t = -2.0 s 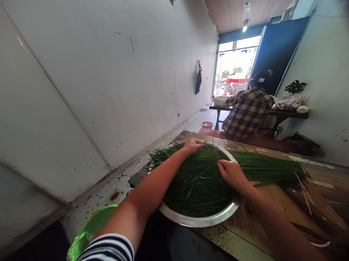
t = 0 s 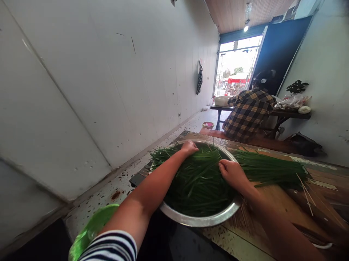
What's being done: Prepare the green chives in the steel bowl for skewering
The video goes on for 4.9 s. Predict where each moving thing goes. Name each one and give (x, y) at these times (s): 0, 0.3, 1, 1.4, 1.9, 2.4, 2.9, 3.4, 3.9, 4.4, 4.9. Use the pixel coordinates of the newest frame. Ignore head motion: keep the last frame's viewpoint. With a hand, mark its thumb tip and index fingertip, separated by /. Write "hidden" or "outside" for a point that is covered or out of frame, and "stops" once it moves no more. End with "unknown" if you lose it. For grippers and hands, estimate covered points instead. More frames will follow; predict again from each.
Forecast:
left hand: (199, 151)/(198, 151) (200, 148)/(199, 148) (201, 148)/(201, 148) (202, 148)/(202, 147) (203, 145)/(201, 145) (204, 145)/(204, 145) (203, 145)/(204, 144) (203, 145)/(205, 144) (207, 148)/(209, 149) (203, 150)/(202, 149) (204, 146)/(204, 144)

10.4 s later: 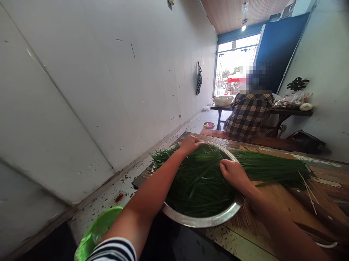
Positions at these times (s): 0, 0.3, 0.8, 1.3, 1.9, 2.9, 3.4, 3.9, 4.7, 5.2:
left hand: (202, 145)/(201, 145) (199, 153)/(198, 152) (198, 148)/(199, 147) (205, 146)/(205, 146) (205, 146)/(205, 145) (205, 146)/(205, 145) (207, 149)/(208, 147) (199, 151)/(197, 151) (201, 147)/(202, 148) (204, 147)/(205, 145)

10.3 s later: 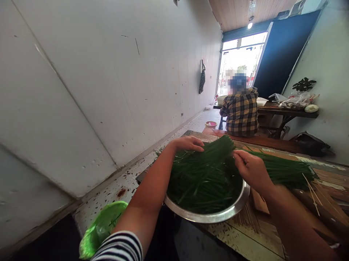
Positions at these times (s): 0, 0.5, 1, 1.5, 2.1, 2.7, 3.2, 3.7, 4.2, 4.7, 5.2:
bunch of green chives on a bamboo skewer: (213, 155) (211, 140) (213, 118) (211, 179) (208, 172) (208, 173) (207, 173) (208, 174) (209, 175) (212, 172) (211, 170)
left hand: (202, 151)/(204, 149) (195, 128)/(199, 121) (205, 139)/(206, 140) (203, 144)/(200, 144) (193, 153)/(195, 150) (204, 153)/(201, 150) (198, 147)/(200, 142) (197, 153)/(196, 151) (202, 158)/(203, 156) (205, 149)/(205, 149) (207, 147)/(206, 146)
right hand: (235, 155)/(230, 154) (226, 136)/(223, 140) (236, 118)/(230, 122) (231, 170)/(231, 177) (227, 166)/(226, 172) stops

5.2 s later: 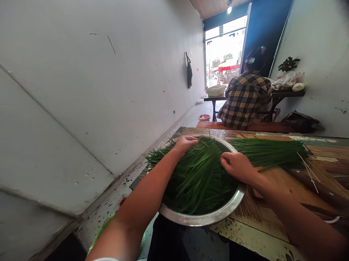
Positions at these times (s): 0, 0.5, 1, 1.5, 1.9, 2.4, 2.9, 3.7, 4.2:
single green chive stalk: hidden hidden hidden hidden hidden hidden (186, 138) (190, 135) (197, 142)
left hand: (199, 141)/(198, 141) (200, 143)/(200, 141) (200, 143)/(200, 141) (200, 144)/(201, 141) (200, 145)/(205, 143) (197, 142)/(198, 142) (188, 135)/(190, 132) (194, 131)/(195, 132) (201, 141)/(201, 142)

